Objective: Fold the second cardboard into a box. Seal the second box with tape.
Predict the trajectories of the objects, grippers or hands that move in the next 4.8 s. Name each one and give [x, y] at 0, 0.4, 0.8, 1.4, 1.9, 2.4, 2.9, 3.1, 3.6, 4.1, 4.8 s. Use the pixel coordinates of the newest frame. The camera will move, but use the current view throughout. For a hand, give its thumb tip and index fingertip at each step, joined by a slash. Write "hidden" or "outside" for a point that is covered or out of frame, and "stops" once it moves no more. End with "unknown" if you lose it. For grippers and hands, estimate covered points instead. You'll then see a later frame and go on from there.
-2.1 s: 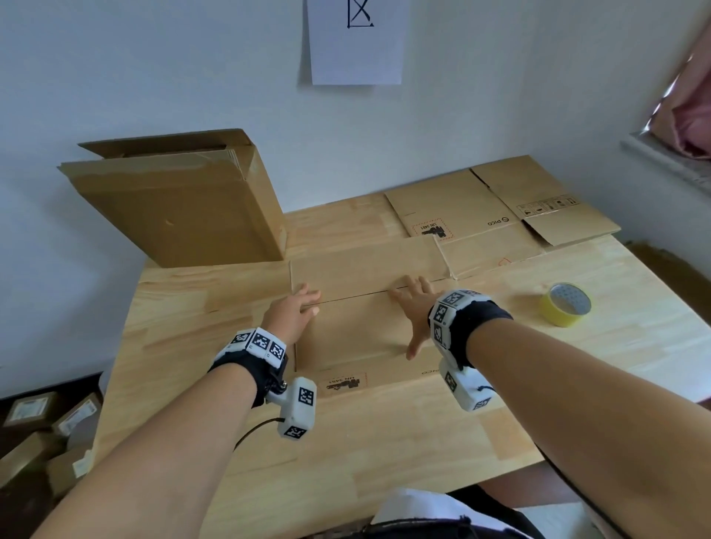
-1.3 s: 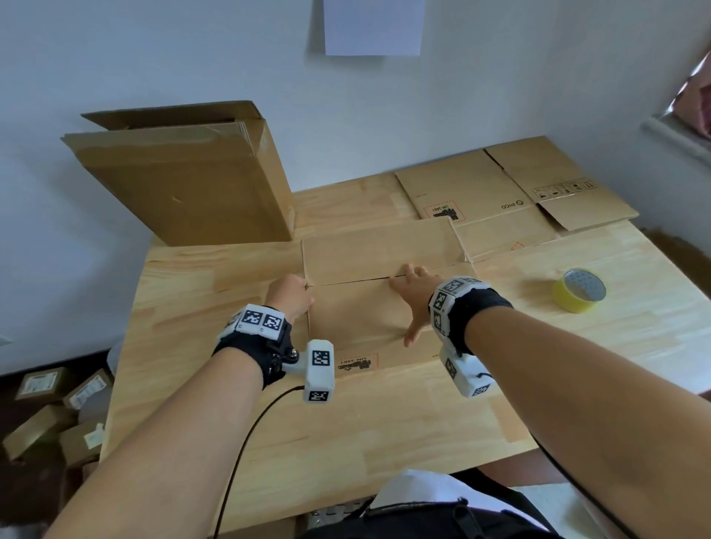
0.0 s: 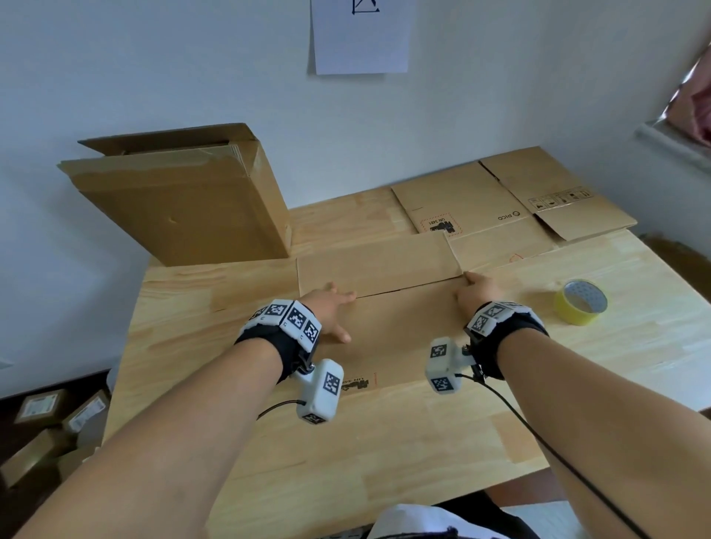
brown cardboard box with closed flaps: [383, 306] [383, 307] [393, 302] [392, 295] [392, 296] [397, 300] [394, 307] [390, 306] [374, 309] [367, 316] [370, 317]
yellowish tape roll: [580, 302] [580, 302] [580, 302] [580, 302] [561, 311] [457, 242] [446, 261] [444, 260] [384, 280] [386, 279] [371, 290]
left hand: [347, 340]/[353, 290] [350, 338]/[358, 284] [398, 330]/[385, 275] [452, 312]/[450, 249] [448, 316]/[445, 253] [456, 309]/[443, 251] [428, 302]/[419, 255] [372, 304]/[369, 261] [354, 314]/[352, 270] [335, 375]/[332, 296] [336, 365]/[330, 290]
right hand: [464, 287]/[463, 273] [466, 286]/[452, 258] [464, 285]/[448, 271] [581, 289]/[568, 277] [579, 315]/[576, 323] [497, 214]/[497, 234] [471, 233]/[472, 246] [466, 232]/[473, 246] [374, 259]/[395, 268] [363, 259]/[377, 268] [345, 279]/[356, 283]

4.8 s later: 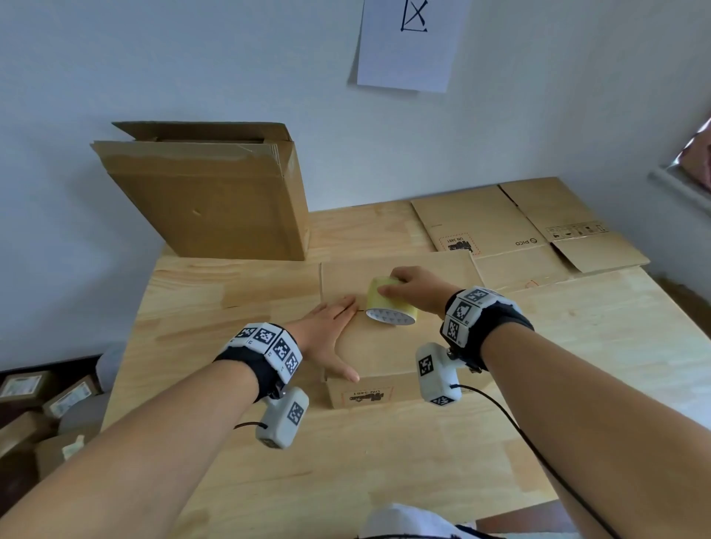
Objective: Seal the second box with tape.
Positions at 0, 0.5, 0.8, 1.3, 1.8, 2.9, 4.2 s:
yellowish tape roll: [391, 302] [390, 301] [391, 301] [387, 302] [385, 302] [383, 303] [376, 298]
left hand: [361, 375]/[357, 298] [322, 308]/[320, 307] [320, 309]/[318, 308] [330, 328]/[328, 325] [343, 338]/[344, 329] [338, 330]/[329, 302] [359, 280]/[367, 282]
right hand: [378, 289]/[388, 294] [381, 285]/[385, 288] [382, 281]/[386, 282] [383, 281]/[389, 280] [392, 281]/[394, 286] [395, 283]/[398, 286] [382, 287]/[386, 296]

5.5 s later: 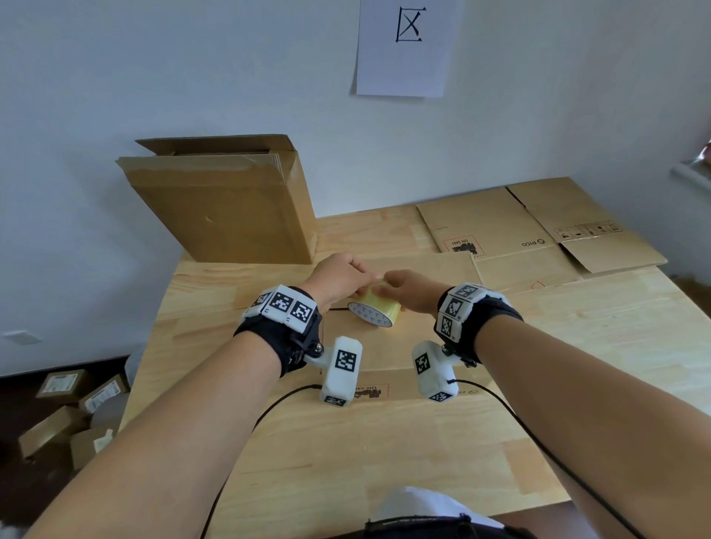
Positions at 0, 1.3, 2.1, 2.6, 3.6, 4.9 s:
yellowish tape roll: [377, 303] [359, 296] [356, 293] [347, 295] [356, 297] [370, 301]
left hand: [382, 274]/[371, 275] [339, 264]/[343, 274] [337, 261]/[340, 261] [320, 268]/[322, 266] [336, 370]/[328, 292] [334, 322]/[336, 305]
right hand: [372, 289]/[381, 300] [360, 289]/[368, 292] [349, 275]/[348, 265] [334, 276]/[334, 268] [354, 267]/[357, 270] [368, 269]/[368, 272]

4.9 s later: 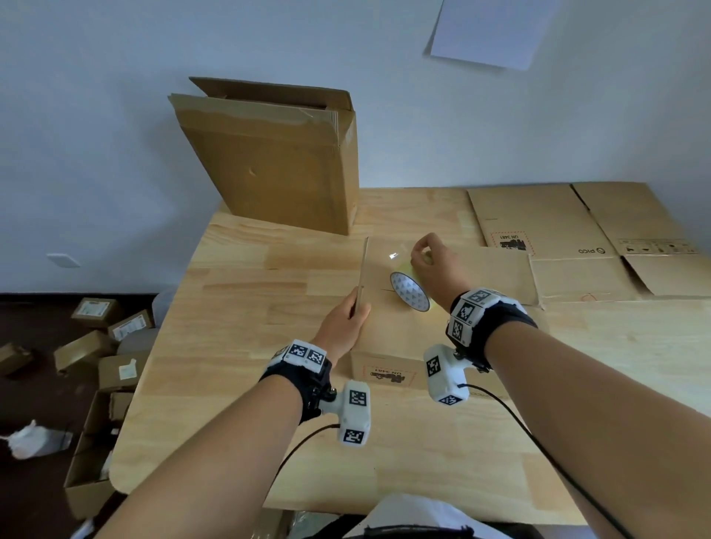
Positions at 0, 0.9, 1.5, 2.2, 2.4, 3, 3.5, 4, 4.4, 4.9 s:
yellowish tape roll: [412, 286] [415, 284] [410, 274] [399, 285] [399, 285] [398, 284] [391, 276] stops
left hand: [371, 300]/[374, 283] [370, 297]/[367, 280] [375, 297]/[375, 270] [355, 264]/[359, 256] [363, 230]/[366, 254] [371, 251]/[367, 263] [359, 247]/[359, 255] [339, 223]/[338, 234] [348, 258]/[352, 261] [344, 255]/[346, 257]
right hand: [417, 251]/[415, 254] [405, 250]/[406, 253] [392, 240]/[390, 244] [379, 254]/[381, 255] [379, 253]/[380, 254] [373, 251]/[384, 248] [380, 251]/[407, 269] [366, 247]/[391, 259] [373, 252]/[399, 270] [394, 249]/[409, 273]

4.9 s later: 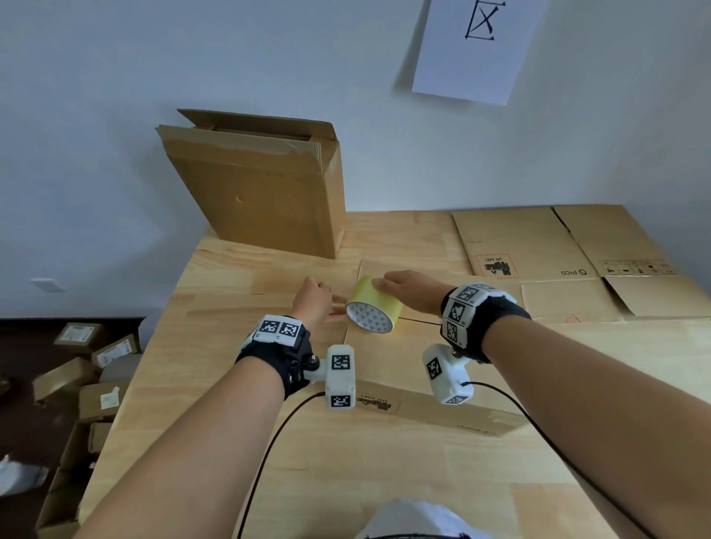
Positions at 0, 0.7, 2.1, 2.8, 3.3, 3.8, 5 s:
yellowish tape roll: [373, 306] [381, 306] [404, 319] [399, 322] [396, 323] [396, 326] [402, 328]
left hand: [327, 284]/[330, 285] [340, 287]/[343, 289] [338, 292]/[345, 292] [332, 285]/[335, 292] [334, 292]/[333, 299] [336, 303]/[335, 306] [333, 292]/[332, 304]
right hand: [376, 278]/[391, 302] [383, 280]/[407, 300] [392, 294]/[392, 296] [393, 293]/[389, 298] [392, 292]/[389, 300] [390, 296]/[386, 303] [377, 289]/[384, 295]

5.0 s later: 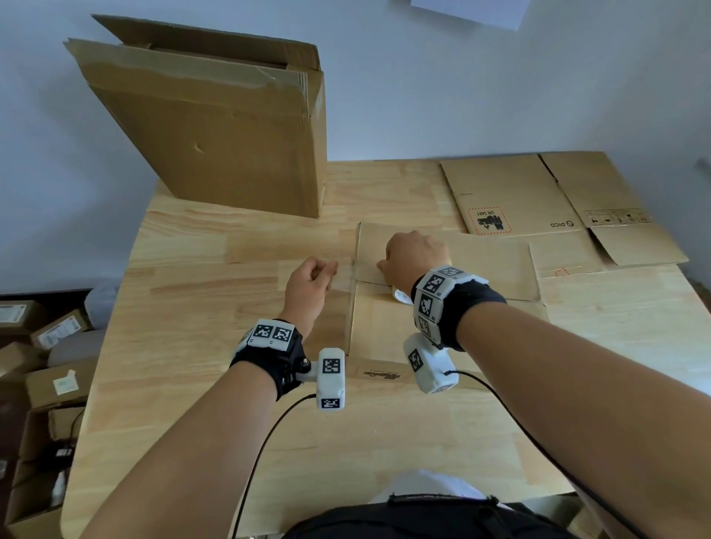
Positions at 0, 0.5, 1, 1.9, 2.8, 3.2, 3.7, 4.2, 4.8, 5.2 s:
brown cardboard box with closed flaps: [441, 306] [441, 306] [441, 306] [441, 306] [437, 318] [429, 304] [406, 305] [401, 300] stops
yellowish tape roll: [402, 292] [403, 294] [403, 293] [412, 279] [387, 230] stops
left hand: [334, 262]/[334, 275] [348, 272]/[344, 285] [352, 293]/[351, 308] [358, 305]/[366, 269] [377, 318]/[349, 319] [370, 298]/[370, 290] [351, 306]/[354, 284] [374, 302]/[344, 264] [392, 305]/[405, 276] [402, 318]/[419, 291]
right hand: [386, 256]/[393, 262] [387, 256]/[395, 262] [387, 255]/[394, 261] [405, 249]/[406, 254] [514, 277]/[523, 253] [491, 291]/[503, 270] [469, 311]/[471, 267] [454, 320]/[468, 265] [453, 318]/[474, 262] [453, 319]/[477, 262]

